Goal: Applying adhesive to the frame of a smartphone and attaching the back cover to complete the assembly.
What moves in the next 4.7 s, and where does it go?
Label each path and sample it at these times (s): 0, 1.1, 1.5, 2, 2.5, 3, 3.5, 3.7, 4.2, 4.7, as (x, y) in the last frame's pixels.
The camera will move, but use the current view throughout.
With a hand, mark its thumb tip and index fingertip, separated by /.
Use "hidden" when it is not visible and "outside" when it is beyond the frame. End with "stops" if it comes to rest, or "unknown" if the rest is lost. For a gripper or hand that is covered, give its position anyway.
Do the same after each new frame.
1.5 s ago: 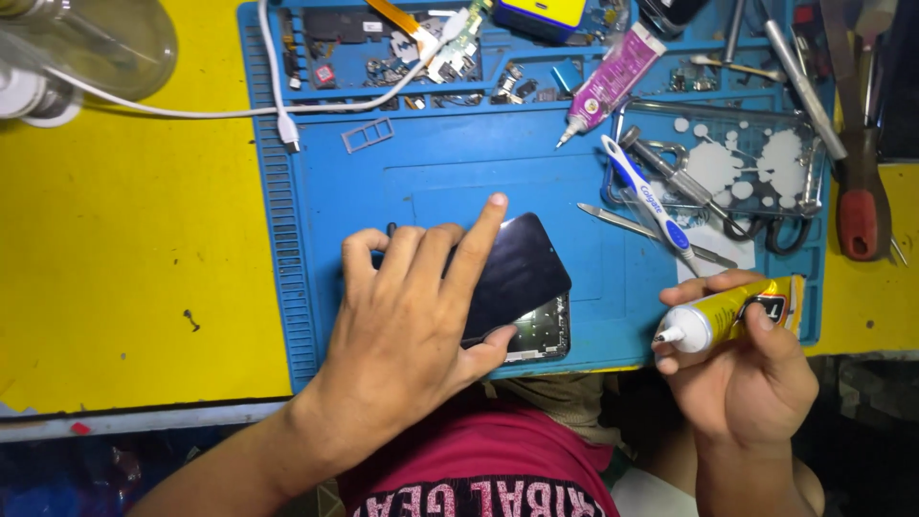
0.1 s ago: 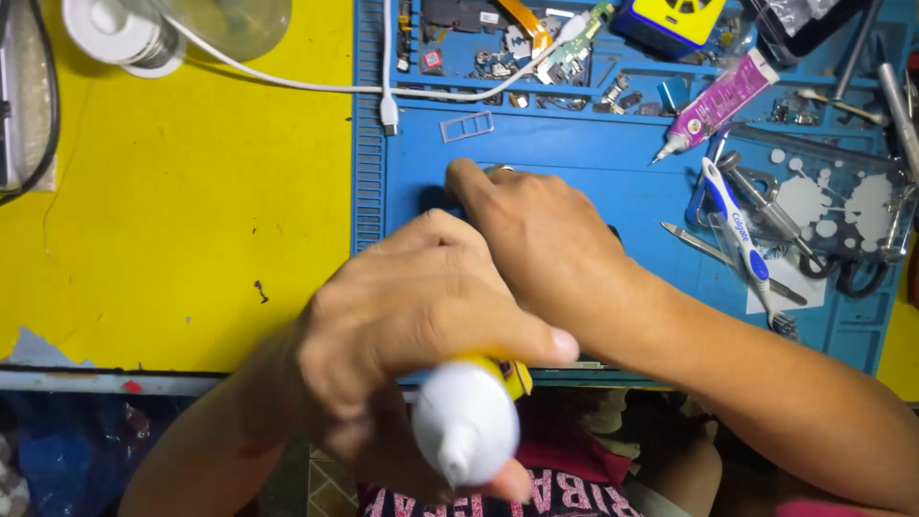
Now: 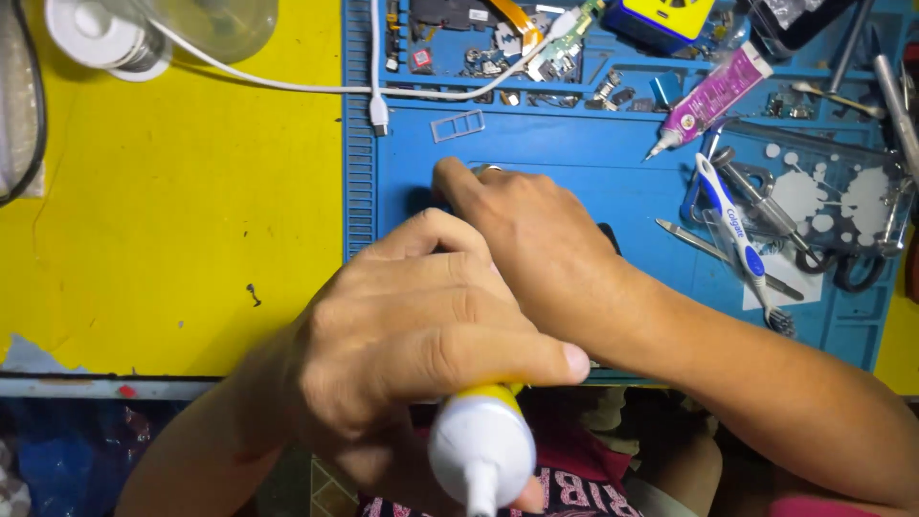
yellow and silver glue tube: (481, 419) (572, 327) (533, 269) (527, 250) (529, 258) stops
left hand: (528, 509)/(568, 361) (619, 360)/(610, 290) (558, 240)/(530, 245) (560, 222)/(555, 220) (561, 237)/(550, 232) (545, 229)/(545, 230) (559, 235)/(548, 232) (566, 238)/(549, 232) (574, 237)/(549, 232) (580, 248)/(553, 234)
right hand: (445, 242)/(466, 214) (558, 282)/(574, 213) (570, 243)/(612, 188) (590, 273)/(629, 211) (550, 372)/(555, 343) (558, 354)/(548, 338) (564, 350)/(548, 336) (567, 352)/(547, 335) (568, 353)/(550, 337) (531, 374)/(554, 339)

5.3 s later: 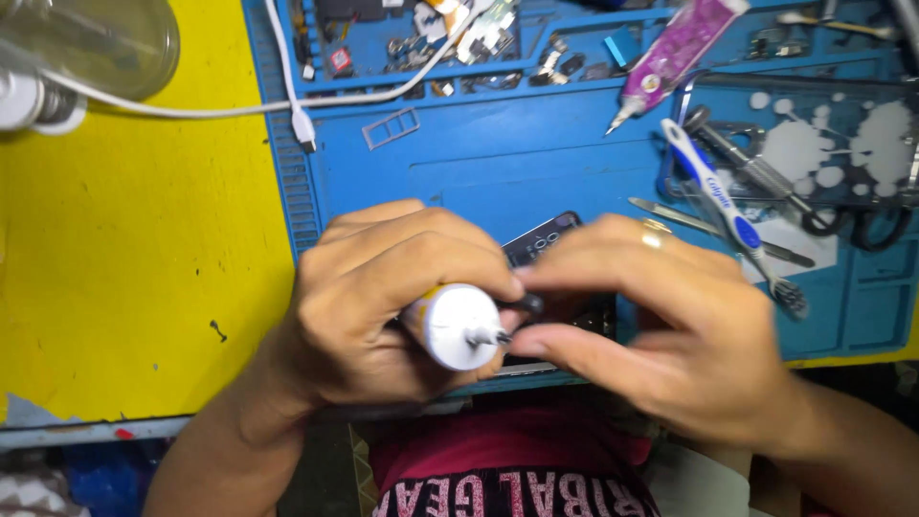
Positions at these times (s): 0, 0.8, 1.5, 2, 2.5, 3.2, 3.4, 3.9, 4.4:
yellow and silver glue tube: (442, 319) (454, 261) (461, 269) (457, 269) (474, 272) (468, 198) (435, 156) (412, 165) (412, 165)
black glue cap: (530, 306) (591, 235) (586, 234) (581, 234) (539, 262) (538, 176) (504, 114) (497, 117) (497, 117)
black phone screen panel: (540, 250) (540, 250) (540, 250) (540, 250) (540, 250) (540, 250) (540, 250) (540, 250) (458, 320)
left hand: (523, 316)/(506, 289) (492, 255)/(482, 246) (494, 265)/(484, 248) (495, 265)/(486, 249) (489, 256)/(487, 241) (491, 231)/(469, 160) (471, 203)/(427, 140) (347, 320)/(328, 292) (415, 402)/(384, 289)
right hand: (523, 349)/(524, 276) (587, 269)/(592, 221) (581, 264)/(586, 212) (576, 265)/(581, 218) (534, 284)/(539, 236) (610, 308)/(627, 280) (551, 404)/(560, 370) (522, 378)/(520, 355) (529, 374)/(488, 305)

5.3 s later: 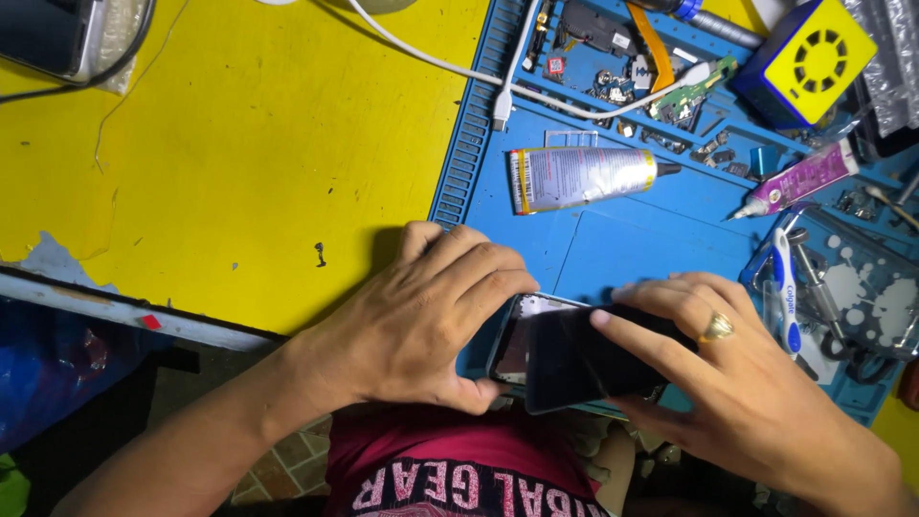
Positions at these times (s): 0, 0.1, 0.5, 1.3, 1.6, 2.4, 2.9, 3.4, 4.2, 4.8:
black phone screen panel: (596, 359) (622, 367) (687, 414) (687, 405) (676, 399) (672, 404) (671, 404) (673, 404) (648, 407) (651, 399)
light blue smartphone frame: (553, 345) (569, 350) (635, 379) (638, 387) (631, 385) (627, 391) (626, 390) (627, 390) (611, 392) (620, 382)
left hand: (502, 388)/(524, 289) (515, 406)/(554, 299) (617, 503)/(693, 336) (663, 506)/(746, 337) (660, 503)/(734, 336) (663, 497)/(727, 343) (661, 499)/(723, 344) (664, 506)/(727, 344) (609, 495)/(671, 342) (608, 416)/(630, 351)
right hand: (611, 398)/(601, 314) (633, 409)/(636, 331) (692, 456)/(736, 396) (668, 446)/(722, 389) (661, 441)/(710, 383) (660, 445)/(706, 386) (657, 443)/(704, 386) (655, 442)/(699, 387) (650, 434)/(677, 392) (676, 512)/(637, 395)

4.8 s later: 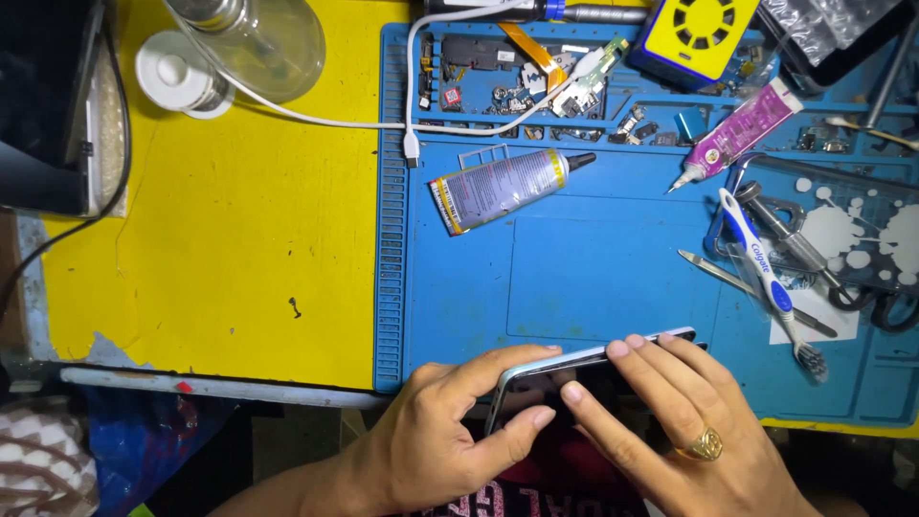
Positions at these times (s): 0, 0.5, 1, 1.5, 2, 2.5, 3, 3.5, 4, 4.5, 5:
black phone screen panel: (592, 395) (585, 390) (571, 404) (532, 408) (534, 388) (558, 352) (565, 374) (542, 393) (553, 397) (537, 399) (535, 401)
light blue smartphone frame: (589, 379) (583, 375) (569, 389) (531, 392) (533, 376) (555, 344) (559, 370) (540, 388) (551, 393) (535, 395) (532, 397)
left hand: (542, 419)/(555, 352) (526, 409)/(536, 354) (511, 420)/(521, 366) (457, 405)/(457, 365) (441, 389)/(445, 345) (480, 379)/(478, 329) (504, 432)/(507, 371) (499, 431)/(497, 376) (504, 430)/(508, 378) (430, 410)/(492, 380) (491, 450)/(495, 383)
right hand: (615, 507)/(575, 393) (602, 430)/(556, 390) (595, 441)/(586, 417) (658, 418)/(641, 359) (682, 375)/(635, 345) (690, 361)/(695, 281) (530, 507)/(509, 402) (668, 425)/(641, 388) (722, 412)/(723, 366) (501, 498)/(505, 397) (579, 461)/(570, 452)

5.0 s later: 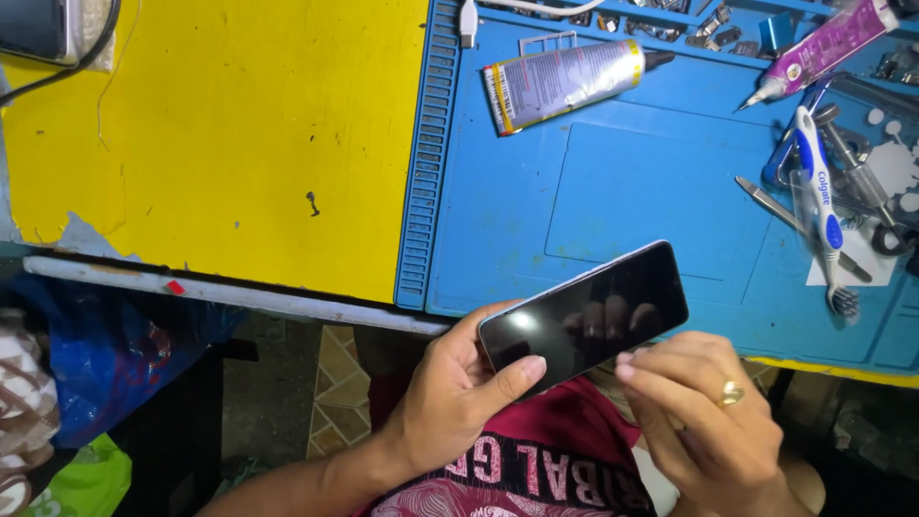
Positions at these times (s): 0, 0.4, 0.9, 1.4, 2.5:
black phone screen panel: (583, 319) (600, 350) (675, 331) (700, 269) (748, 226)
light blue smartphone frame: (580, 314) (597, 336) (671, 315) (717, 249) (757, 200)
left hand: (536, 365)/(535, 303) (566, 384)/(582, 328) (614, 352)/(630, 295) (632, 182)/(649, 193) (852, 151)/(841, 113)
right hand: (630, 380)/(623, 369) (632, 360)/(636, 289) (688, 336)/(691, 312) (727, 266)/(728, 242) (723, 248)/(750, 237)

